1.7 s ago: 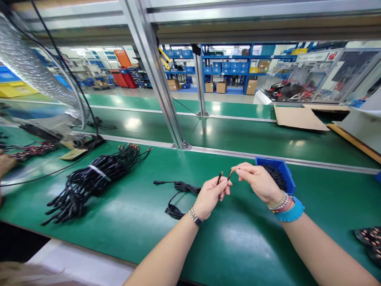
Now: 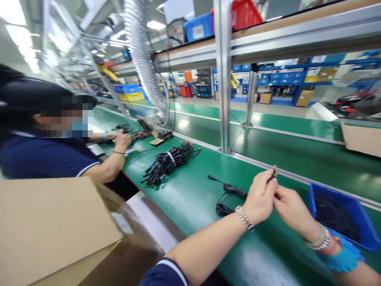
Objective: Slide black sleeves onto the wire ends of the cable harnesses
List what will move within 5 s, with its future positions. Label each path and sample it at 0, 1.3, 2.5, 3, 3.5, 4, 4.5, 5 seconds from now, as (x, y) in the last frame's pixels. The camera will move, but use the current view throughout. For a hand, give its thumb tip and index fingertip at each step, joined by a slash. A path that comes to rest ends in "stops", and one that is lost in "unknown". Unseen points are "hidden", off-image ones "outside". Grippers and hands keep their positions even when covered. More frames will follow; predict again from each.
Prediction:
bundle of black cable harnesses: (168, 162) (183, 168) (200, 178) (204, 174) (211, 177) (209, 181) (211, 178) (210, 171)
black cable harness: (230, 197) (258, 146) (228, 139) stops
white tie strip: (171, 157) (186, 164) (211, 170) (298, 121) (311, 158) stops
left hand: (276, 182)/(277, 171) (189, 174)/(181, 162) (206, 191)/(202, 168) (206, 189)/(204, 164) (208, 188)/(206, 166) (222, 160)/(216, 164) (227, 156)/(223, 154) (208, 191)/(215, 182)
right hand: (262, 194)/(259, 194) (276, 140)/(275, 140) (233, 168)/(234, 172) (334, 124)/(323, 128) unknown

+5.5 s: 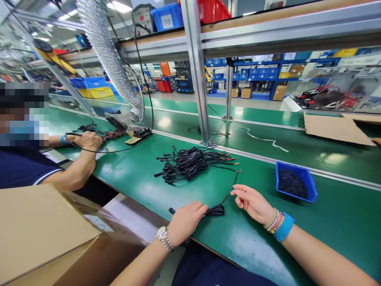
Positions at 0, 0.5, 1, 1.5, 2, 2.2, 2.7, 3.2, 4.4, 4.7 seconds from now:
black cable harness: (214, 211) (189, 216) (193, 214) (194, 211) (195, 210) (194, 209) (196, 209) stops
small black sleeve: hidden hidden hidden hidden (270, 174) (250, 179) (252, 175) (255, 171) stops
left hand: (203, 213)/(206, 211) (242, 194)/(240, 191) (248, 179)/(247, 178) (250, 183)/(251, 185) (249, 181)/(246, 182) (245, 177)/(244, 176) (247, 180)/(244, 180) (249, 184)/(246, 185) stops
right hand: (235, 192)/(233, 188) (267, 172)/(263, 174) (289, 180)/(286, 182) (286, 178)/(283, 182) (270, 176)/(271, 179) (251, 180)/(252, 184) (252, 175)/(251, 177) (257, 171)/(255, 172) stops

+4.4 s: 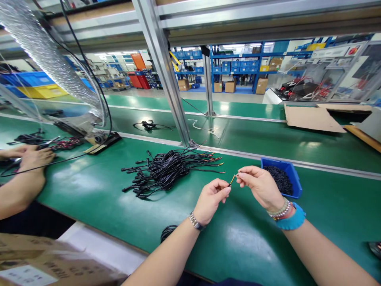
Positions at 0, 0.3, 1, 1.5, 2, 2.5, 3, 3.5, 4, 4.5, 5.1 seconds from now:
black cable harness: (168, 233) (168, 233) (169, 233) (169, 233) (168, 233) (168, 233) (165, 235) (157, 235) (163, 234) stops
small black sleeve: (237, 175) (238, 175) (238, 176) (236, 178) (235, 176) (237, 177) (233, 180) (231, 177) (229, 173) (228, 178) (227, 180)
left hand: (230, 189)/(228, 190) (231, 190)/(229, 190) (232, 190)/(229, 191) (231, 189)/(228, 190) (231, 189)/(229, 190) (231, 190)/(229, 191) (230, 190)/(229, 191) (223, 187)/(232, 198) (225, 184)/(226, 191) (227, 185)/(227, 192) (226, 184)/(229, 188)
right hand: (240, 175)/(238, 173) (239, 175)/(238, 174) (239, 176)/(239, 175) (237, 180)/(237, 181) (238, 176)/(234, 177) (239, 176)/(237, 175) (229, 181)/(227, 172) (189, 180)/(190, 182) (233, 169)/(232, 168) (232, 171)/(231, 171) (227, 179)/(229, 170)

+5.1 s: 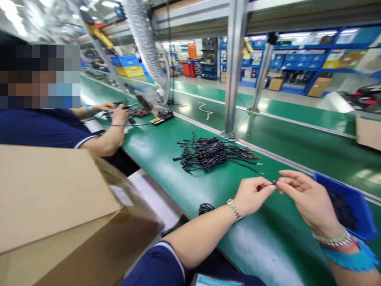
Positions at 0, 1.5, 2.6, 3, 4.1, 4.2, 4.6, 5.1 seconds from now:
black cable harness: (206, 209) (206, 213) (218, 207) stops
small black sleeve: hidden hidden hidden hidden (311, 186) (300, 180) (281, 179) (286, 175)
left hand: (273, 187)/(273, 192) (281, 196)/(285, 202) (289, 212)/(285, 224) (283, 197)/(284, 205) (275, 187)/(271, 189) (274, 186)/(269, 188) (274, 186)/(271, 189) (276, 189)/(271, 190)
right hand: (277, 182)/(277, 174) (252, 200)/(249, 203) (297, 208)/(290, 209) (330, 204)/(327, 210) (313, 186)/(313, 188) (303, 180)/(302, 182) (282, 178)/(281, 181) (291, 175)/(290, 175)

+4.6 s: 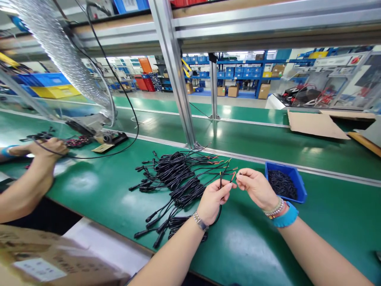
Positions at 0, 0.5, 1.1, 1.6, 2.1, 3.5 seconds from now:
right hand: (237, 176)/(238, 179) (242, 171)/(242, 172) (237, 177)/(237, 178) (242, 173)/(240, 170) (241, 179)/(238, 178) (244, 174)/(242, 172)

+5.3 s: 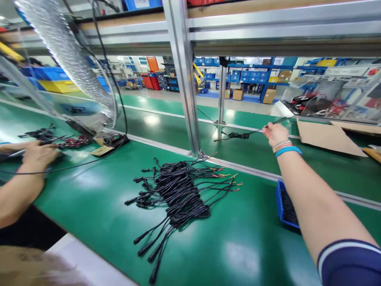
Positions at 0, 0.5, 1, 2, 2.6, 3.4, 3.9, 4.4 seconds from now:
black cable harness: (238, 136) (242, 152) stops
black cable harness: hidden hidden (204, 220) (179, 273) (170, 285) stops
small black sleeve: hidden hidden hidden hidden hidden (264, 206) (258, 210) (248, 216)
right hand: (268, 121)/(267, 124) (263, 149)/(264, 150) (214, 224)/(212, 224) (295, 203)/(292, 207) (289, 201)/(284, 201) (265, 211)/(263, 209) (258, 215)/(256, 212) (255, 215)/(254, 212)

